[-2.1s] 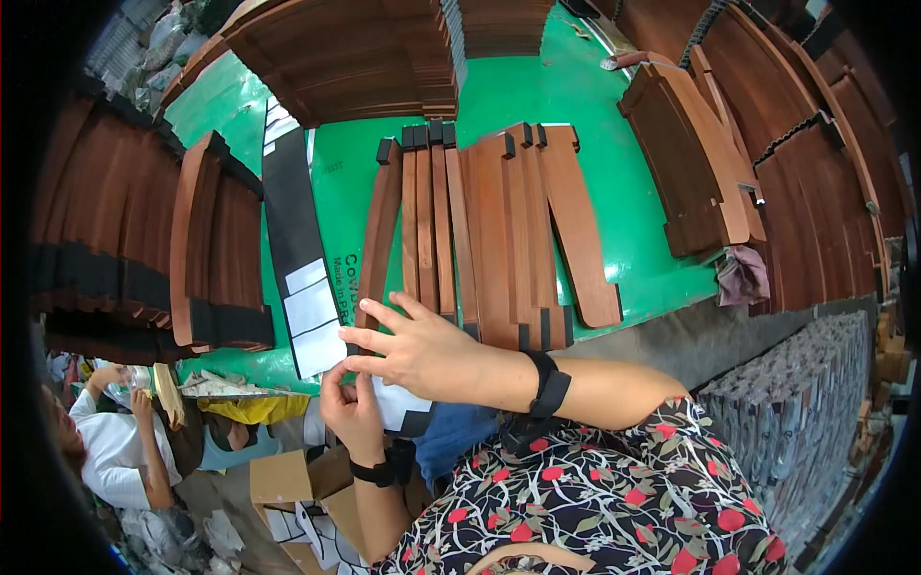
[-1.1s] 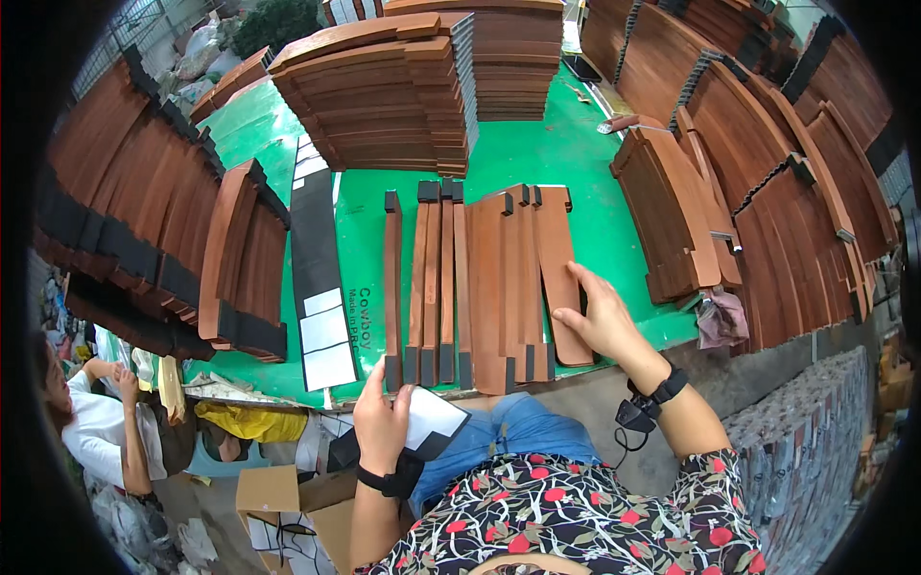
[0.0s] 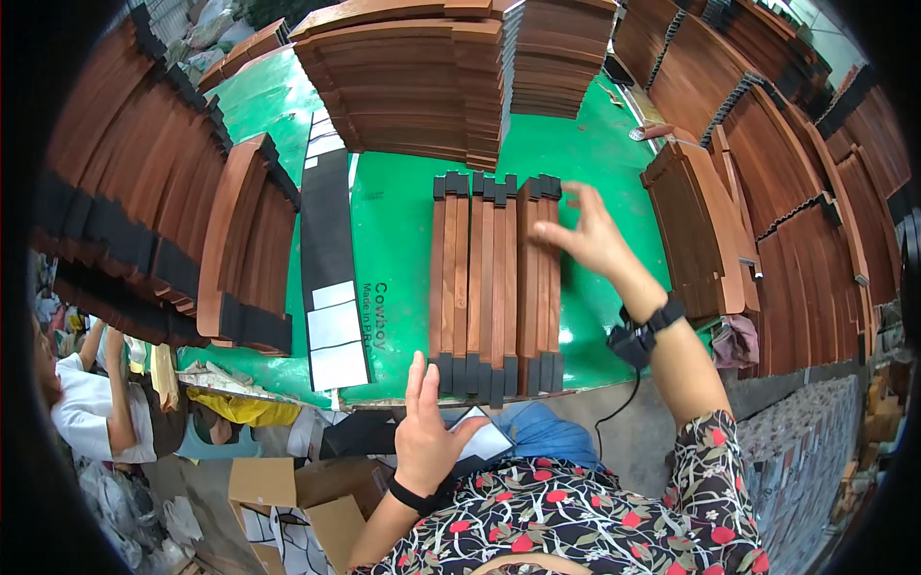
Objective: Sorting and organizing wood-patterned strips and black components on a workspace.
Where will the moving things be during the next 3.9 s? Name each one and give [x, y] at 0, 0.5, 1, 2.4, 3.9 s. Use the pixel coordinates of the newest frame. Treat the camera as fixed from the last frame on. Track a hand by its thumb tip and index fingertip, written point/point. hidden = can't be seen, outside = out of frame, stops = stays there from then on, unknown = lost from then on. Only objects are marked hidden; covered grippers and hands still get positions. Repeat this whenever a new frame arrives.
left hand: [478, 422]/[430, 366] [488, 407]/[443, 362] [478, 412]/[415, 371] [492, 405]/[460, 350] [479, 393]/[453, 349]
right hand: [539, 228]/[569, 185] [490, 213]/[503, 173] [456, 213]/[455, 161] [541, 408]/[531, 335] [508, 396]/[510, 337]

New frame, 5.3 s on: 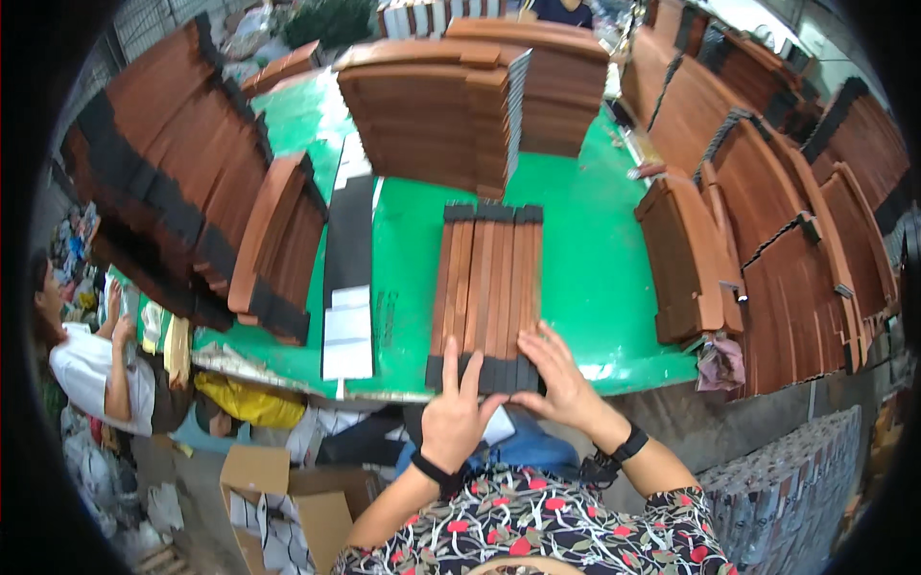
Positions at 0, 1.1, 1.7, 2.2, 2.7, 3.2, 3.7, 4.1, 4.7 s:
tapered wood-patterned panel: [699, 244] [699, 244] [707, 227] [487, 349] [472, 359] [471, 350] [470, 374] [480, 344] [521, 187]
left hand: [501, 400]/[476, 358] [455, 420]/[420, 383] [463, 398]/[426, 360] [442, 406]/[425, 392] [443, 410]/[434, 410] [451, 414]/[437, 395] [450, 417]/[437, 402] [450, 414]/[433, 390] [445, 413]/[426, 380]
right hand: [519, 402]/[525, 341] [688, 278]/[708, 241] [716, 273]/[726, 252] [580, 388]/[567, 362] [580, 381]/[558, 365] [580, 385]/[559, 364] [567, 400]/[542, 386] [585, 376]/[566, 355] [610, 245]/[596, 217]

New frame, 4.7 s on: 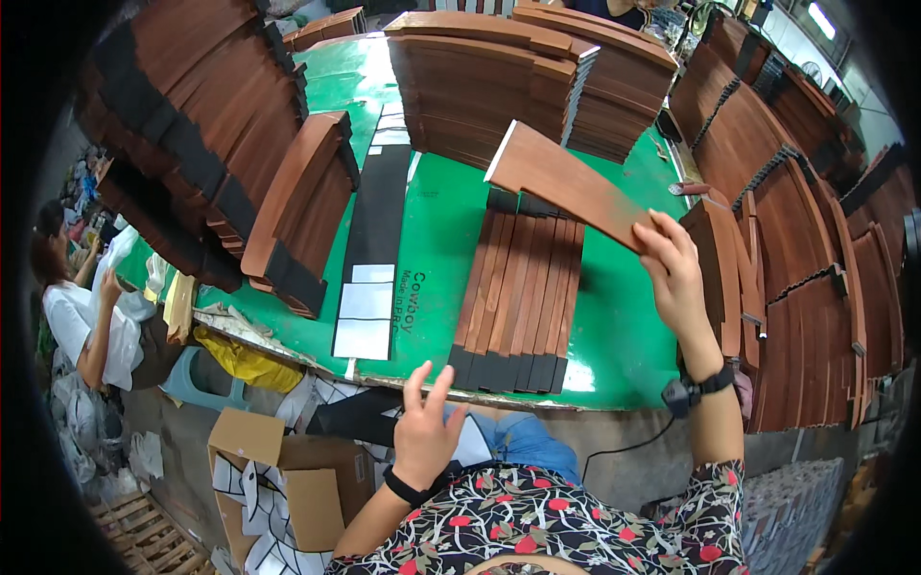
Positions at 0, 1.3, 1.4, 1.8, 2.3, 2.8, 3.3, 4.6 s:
bundle of wood strips with black ends: [520, 287] [520, 287] [520, 287] [520, 287] [520, 287] [514, 297] [487, 304] [426, 326]
single wood strip with black ends: [475, 280] [475, 280] [475, 280] [475, 280] [475, 280] [470, 286] [448, 296] [403, 329]
tapered wood-patterned panel: [573, 184] [554, 196] [543, 201] [508, 206] [655, 248] [639, 291] stops
left hand: [458, 405]/[444, 370] [471, 406]/[476, 371] [469, 406]/[471, 372] [472, 410]/[472, 373] [465, 400]/[443, 352] [454, 384]/[460, 335] [458, 406]/[464, 364] [458, 414]/[440, 363]
right hand: [652, 259]/[645, 228] [618, 235]/[608, 213] [615, 241]/[601, 222] [582, 241]/[571, 228] [668, 306]/[670, 290] [546, 320]/[585, 282] [535, 336]/[567, 297] [524, 342]/[506, 334]

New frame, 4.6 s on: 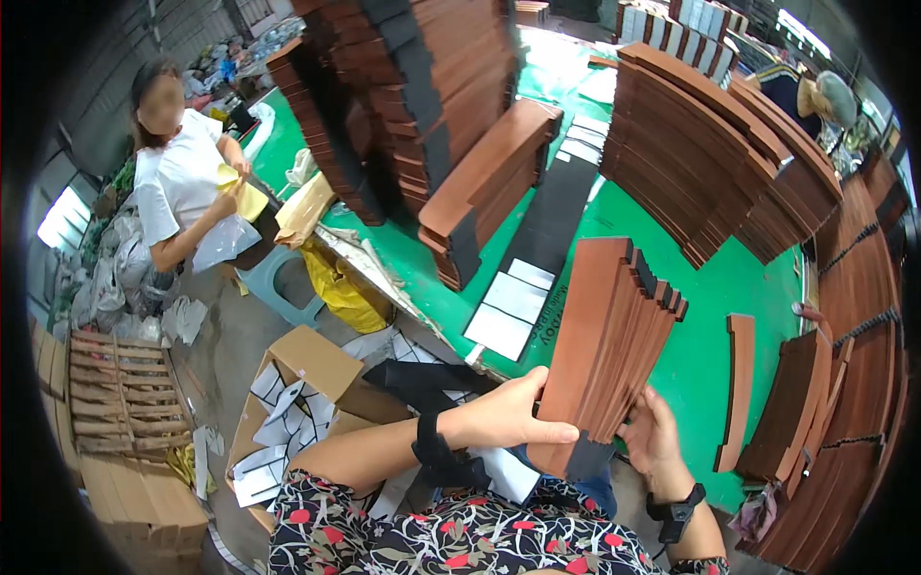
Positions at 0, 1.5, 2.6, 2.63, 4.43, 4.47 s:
bundle of wood strips with black ends: [604, 352] [487, 130] [474, 122] [477, 121] [462, 134] [462, 134]
single wood strip with black ends: [580, 345] [495, 120] [479, 115] [482, 114] hidden hidden
short black and white backing strip: [507, 473] [507, 473] [507, 473] [507, 473] [415, 331] [424, 330]
left hand: [571, 435]/[566, 380] [422, 169]/[447, 152] [441, 207]/[416, 141] [442, 211]/[419, 146] [447, 316]/[417, 270] [460, 329]/[436, 281]
right hand: [644, 392]/[626, 377] [532, 167]/[510, 167] [519, 146]/[507, 147] [521, 144]/[510, 146] [477, 377]/[470, 335] [477, 388]/[473, 349]

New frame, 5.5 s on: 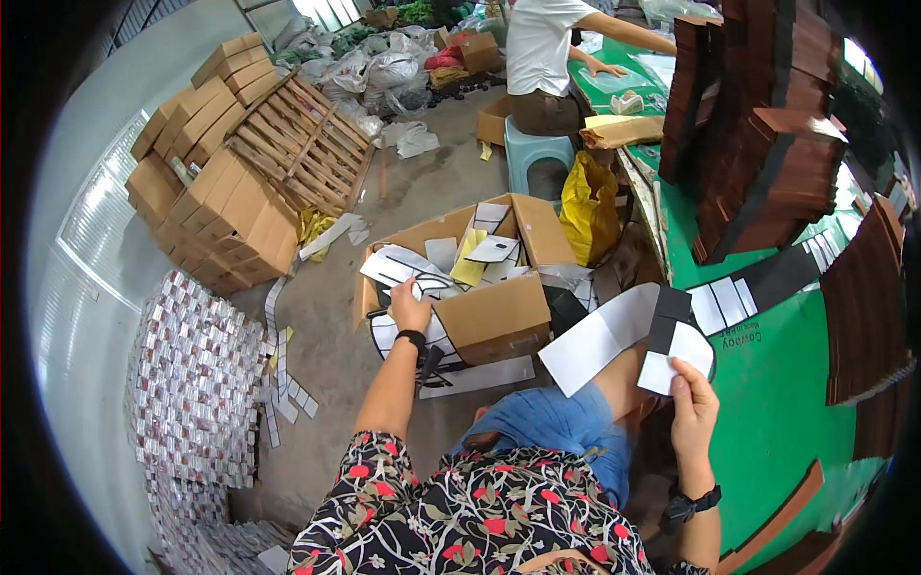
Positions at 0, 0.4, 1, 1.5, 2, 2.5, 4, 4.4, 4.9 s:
short black and white backing strip: [655, 328] [570, 324] [525, 296] [541, 279] [516, 313] [523, 315] [535, 313] [538, 340] [529, 288]
long white backing strip with black grid: [427, 309] [453, 266] [418, 268] [422, 271] [495, 241] [502, 252] [560, 287] [522, 234] [544, 254]
long black adhesive strip: hidden hidden hidden hidden [373, 296] [394, 312] [356, 270] [231, 244] [510, 261]
left hand: [428, 298]/[415, 281] [411, 309]/[408, 296] [404, 235]/[397, 226] [398, 241]/[396, 238] [477, 272]/[465, 237] [410, 333]/[397, 322] [339, 258]/[326, 245] [360, 294]/[327, 252] [528, 275]/[531, 233]
right hand: [679, 378]/[674, 362] [574, 351]/[572, 333] [536, 271]/[540, 264] [591, 270]/[585, 254] [569, 288]/[573, 290] [571, 293]/[581, 299] [650, 298]/[655, 287] [594, 257]/[598, 252] [605, 289]/[589, 277]

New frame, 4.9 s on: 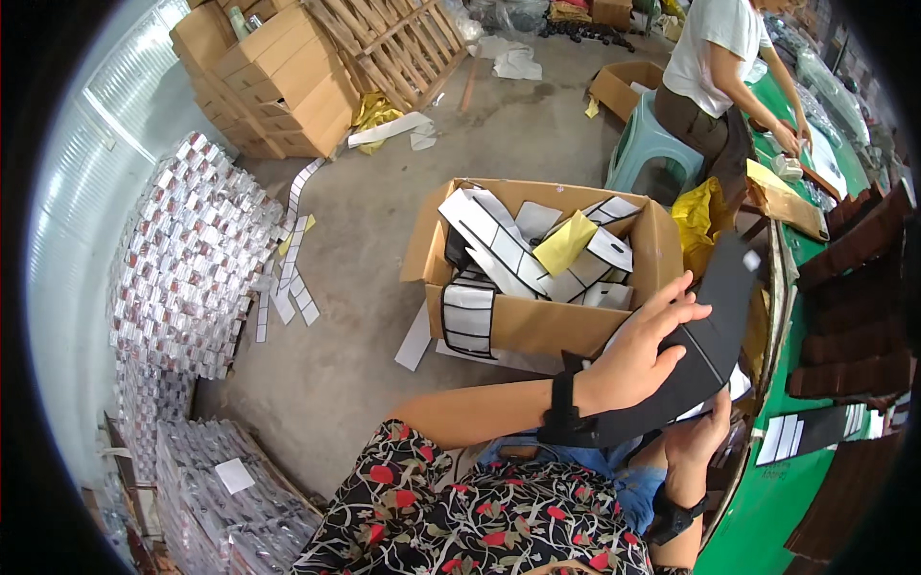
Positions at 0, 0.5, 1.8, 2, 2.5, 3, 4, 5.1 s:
short black and white backing strip: [654, 349] [659, 290] [662, 323] [659, 325] [660, 326] [656, 323] [669, 306] hidden
long white backing strip with black grid: [735, 382] [736, 350] [723, 388] [719, 390] [719, 396] [714, 389] [728, 375] [728, 398]
long black adhesive strip: [691, 359] [666, 329] [661, 369] [655, 374] [656, 376] [654, 368] [664, 354] [726, 344]
long black adhesive strip: [456, 249] [456, 249] [478, 256] [500, 233] [478, 224] [466, 226] [464, 157] [678, 377]
left hand: [675, 353]/[708, 314] [627, 297]/[641, 278] [488, 241]/[488, 240] [516, 249]/[495, 224] [493, 234]/[469, 229] [471, 216]/[476, 232] [403, 179]/[408, 154] [688, 345]/[706, 330]
right hand: [719, 386]/[708, 360] [709, 343]/[712, 326] [706, 377]/[706, 364] [701, 381]/[703, 367] [700, 385]/[699, 373] [697, 379]/[697, 366] [709, 359]/[709, 346] [704, 392]/[699, 373]

